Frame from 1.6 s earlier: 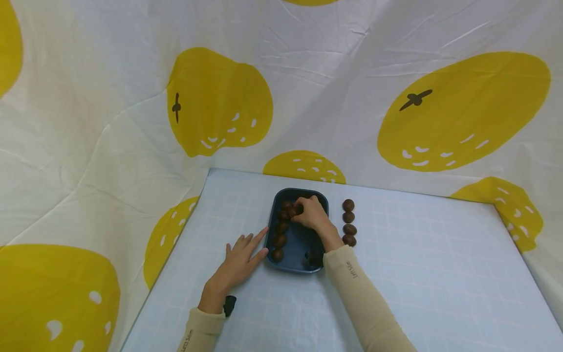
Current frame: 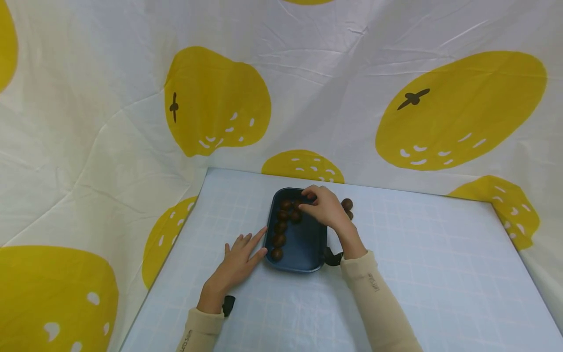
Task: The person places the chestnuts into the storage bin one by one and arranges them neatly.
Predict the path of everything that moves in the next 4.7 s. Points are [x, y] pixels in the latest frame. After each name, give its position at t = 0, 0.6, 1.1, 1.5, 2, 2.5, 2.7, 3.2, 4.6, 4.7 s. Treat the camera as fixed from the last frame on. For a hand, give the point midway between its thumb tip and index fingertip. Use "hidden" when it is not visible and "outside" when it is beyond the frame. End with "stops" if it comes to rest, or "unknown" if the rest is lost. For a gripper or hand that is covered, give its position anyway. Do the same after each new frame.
brown chestnut: [347, 240] [347, 240] [347, 240] [347, 240] [348, 239] [348, 239] [348, 239] [348, 241] [332, 217] [328, 214]
right hand: [300, 200] [323, 213] [347, 228] [354, 237] [353, 241] [350, 243] [349, 243] [349, 244] [331, 222] [328, 218]

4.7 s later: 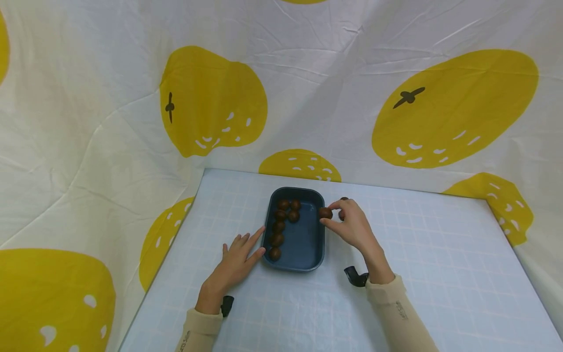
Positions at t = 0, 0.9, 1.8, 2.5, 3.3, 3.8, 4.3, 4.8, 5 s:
brown chestnut: [325, 213] [295, 200] [291, 221] [291, 225] stops
right hand: [325, 217] [294, 203] [289, 225] [290, 229] [293, 218] [305, 212] [331, 210] [348, 218] [349, 223]

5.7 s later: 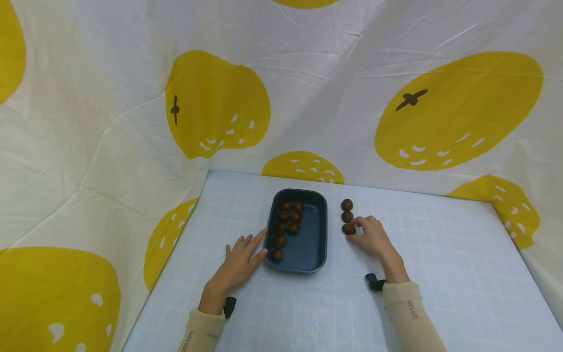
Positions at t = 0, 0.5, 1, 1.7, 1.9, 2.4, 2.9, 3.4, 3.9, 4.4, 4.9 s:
brown chestnut: [348, 230] [348, 230] [350, 229] [350, 227] [347, 225] [334, 220] [314, 209] [296, 208] [288, 220] [289, 231] [291, 237]
right hand: [351, 232] [351, 233] [351, 233] [350, 231] [348, 229] [334, 224] [313, 212] [292, 212] [287, 225] [290, 235] [291, 238]

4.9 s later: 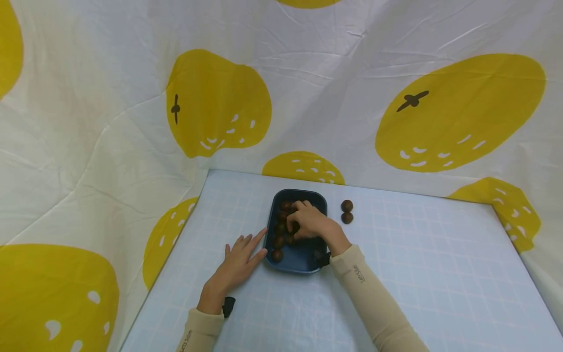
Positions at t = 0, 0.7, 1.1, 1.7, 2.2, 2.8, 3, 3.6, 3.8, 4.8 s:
right hand: [291, 239] [287, 225] [296, 215] [328, 209] [346, 210] [350, 219] stops

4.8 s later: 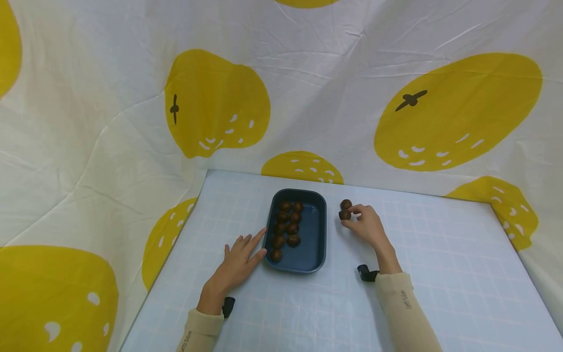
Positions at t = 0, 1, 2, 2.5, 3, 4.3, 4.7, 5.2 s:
brown chestnut: [345, 215] [314, 216] [283, 236] [288, 248] [290, 255] stops
right hand: [347, 218] [313, 219] [283, 238] [288, 250] [288, 251] [321, 207] [338, 203] [347, 199]

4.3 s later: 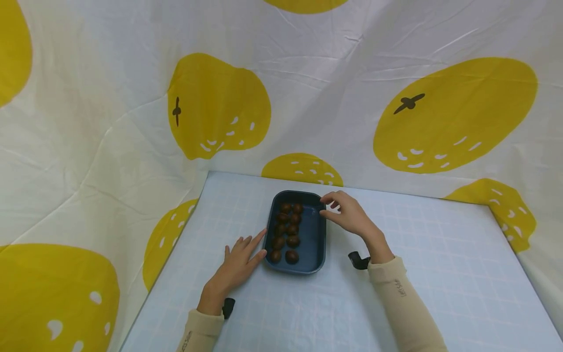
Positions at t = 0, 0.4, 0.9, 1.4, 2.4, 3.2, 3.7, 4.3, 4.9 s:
brown chestnut: [346, 206] [346, 206] [346, 206] [346, 207] [346, 206] [342, 203] [331, 203] [319, 210] [304, 221]
right hand: [321, 208] [337, 204] [346, 200] [349, 205] [347, 209] [343, 206] [331, 207] [317, 215] [302, 226]

